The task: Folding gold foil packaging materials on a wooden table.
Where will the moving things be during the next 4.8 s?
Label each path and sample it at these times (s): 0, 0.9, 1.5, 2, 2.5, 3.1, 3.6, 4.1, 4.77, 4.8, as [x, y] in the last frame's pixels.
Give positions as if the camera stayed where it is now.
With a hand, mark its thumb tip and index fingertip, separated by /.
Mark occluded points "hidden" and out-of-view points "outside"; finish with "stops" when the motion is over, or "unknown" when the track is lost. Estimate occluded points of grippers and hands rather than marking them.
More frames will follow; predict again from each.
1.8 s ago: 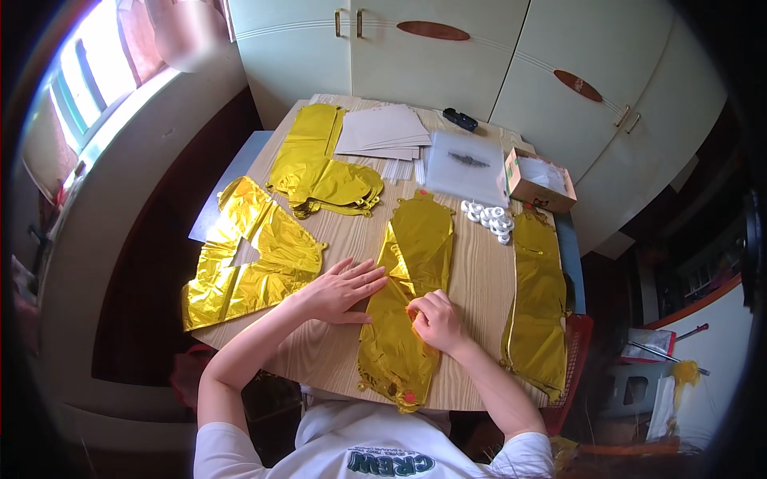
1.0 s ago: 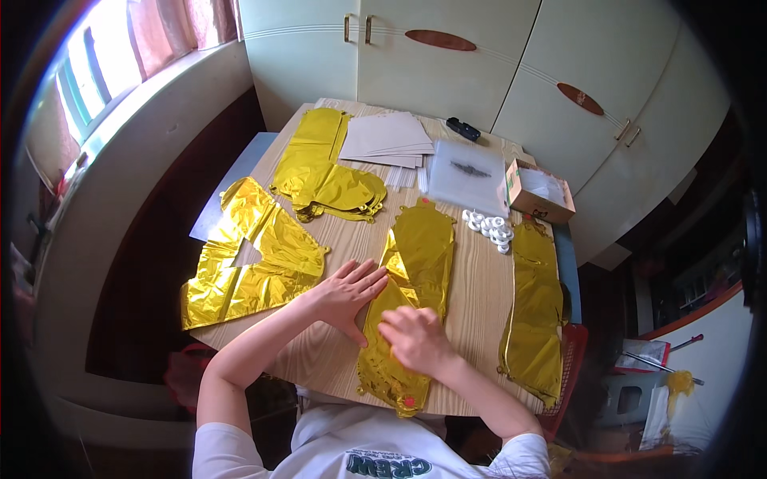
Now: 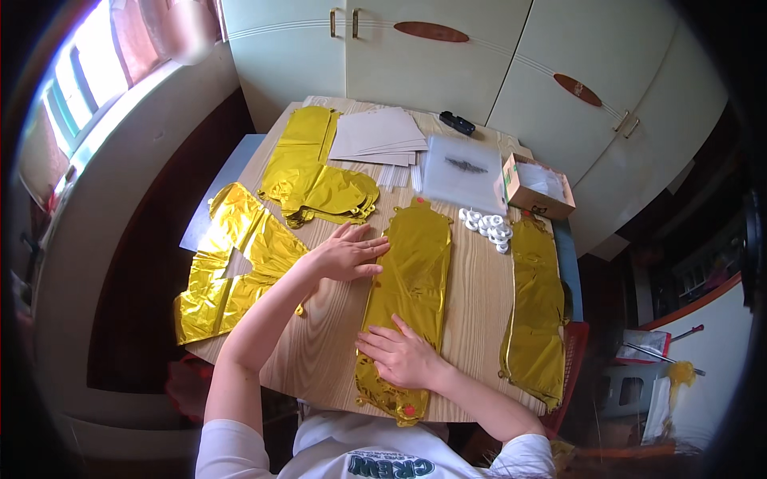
left hand: [381, 273]/[388, 243] [384, 292]/[385, 253] [385, 290]/[388, 254] [386, 281]/[391, 248] [384, 256]/[389, 223] [378, 276]/[385, 250] [374, 289]/[388, 232] [371, 300]/[389, 230] stops
right hand: [378, 364]/[359, 342] [396, 351]/[390, 326] [398, 351]/[391, 329] [398, 352]/[391, 331] [397, 354]/[389, 330] [396, 354]/[390, 331] [397, 354]/[391, 333] [390, 309]/[384, 294] [392, 271]/[383, 254] [391, 270]/[383, 254]

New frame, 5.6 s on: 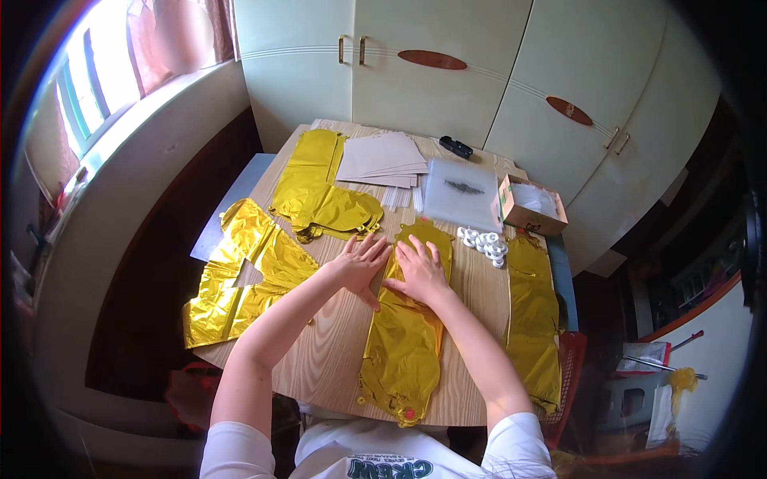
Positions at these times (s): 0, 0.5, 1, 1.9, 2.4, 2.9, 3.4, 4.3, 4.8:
right hand: [386, 280]/[394, 249] [389, 303]/[385, 284] [389, 306]/[386, 283] [389, 307]/[382, 293] [387, 324]/[376, 311] [389, 343]/[373, 334] [380, 355]/[366, 339] [385, 405]/[364, 393] [404, 421]/[389, 398]

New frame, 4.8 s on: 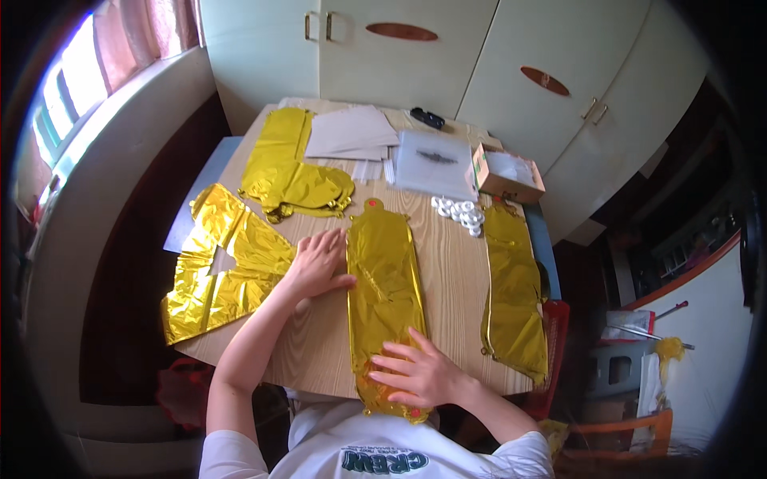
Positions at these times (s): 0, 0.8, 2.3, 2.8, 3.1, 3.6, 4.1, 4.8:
left hand: [354, 281]/[341, 234] [372, 322]/[366, 269] [378, 310]/[378, 257] [379, 307]/[382, 253] unknown
right hand: [390, 400]/[373, 377] [429, 414]/[424, 410] [437, 407]/[435, 403] [440, 404]/[438, 400] [439, 404]/[438, 399] [423, 358]/[418, 336] [405, 345]/[401, 314] [405, 316]/[409, 281]

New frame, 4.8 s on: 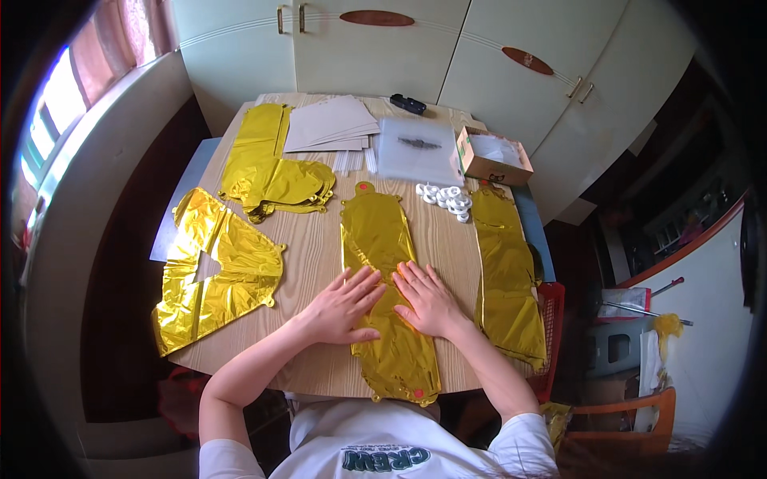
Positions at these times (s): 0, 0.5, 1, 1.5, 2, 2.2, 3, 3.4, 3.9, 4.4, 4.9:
left hand: [378, 335]/[381, 283] [388, 354]/[394, 298] unknown
right hand: [395, 308]/[397, 272] [400, 293]/[400, 257] [399, 252]/[395, 223] [401, 282]/[397, 246] [414, 328]/[409, 282] [417, 337]/[411, 290] [400, 266]/[406, 236] [396, 272]/[400, 245] [390, 347]/[376, 331] [390, 340]/[381, 335] [390, 338]/[382, 334]

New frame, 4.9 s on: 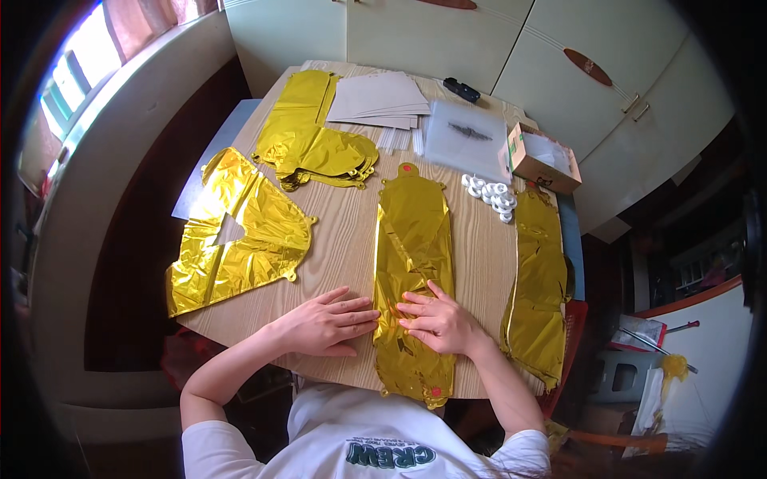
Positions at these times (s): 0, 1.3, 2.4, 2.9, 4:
left hand: [353, 355]/[377, 324] [362, 346]/[376, 331] [370, 293]/[378, 266] [387, 275]/[379, 239] [382, 257]/[378, 205]
right hand: [410, 331]/[403, 327] [390, 362]/[384, 348] [388, 365]/[373, 348] [388, 365]/[373, 349] [431, 341]/[424, 321]

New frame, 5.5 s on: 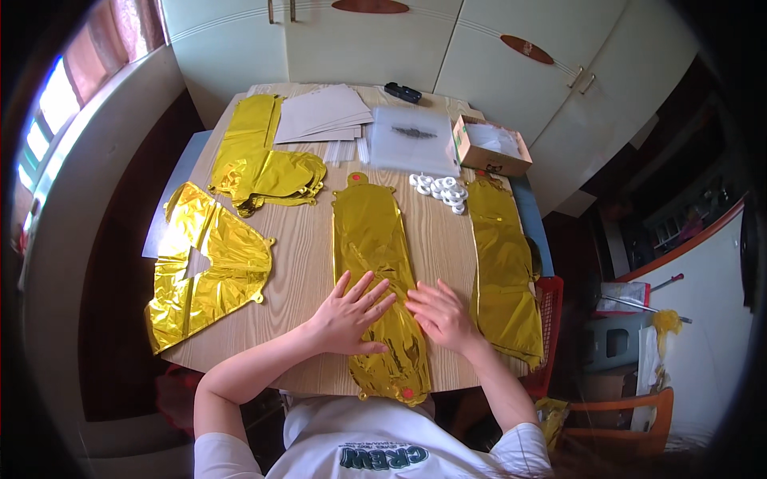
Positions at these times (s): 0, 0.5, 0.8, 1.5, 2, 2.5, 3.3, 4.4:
long folded gold foil balloon: [375, 284] [377, 284] [377, 283] [376, 284] [376, 284] [375, 285] [376, 285] [366, 266]
left hand: [385, 349]/[391, 293] [379, 321]/[367, 263] [368, 293]/[346, 237] [351, 281]/[333, 217] [338, 291]/[333, 215] unknown
right hand: [417, 315]/[407, 304] [402, 345]/[393, 331] [402, 345]/[392, 332] [401, 345]/[392, 333] [401, 346]/[393, 332] [354, 310]/[341, 300] [361, 361]/[341, 352] [358, 369]/[335, 344]

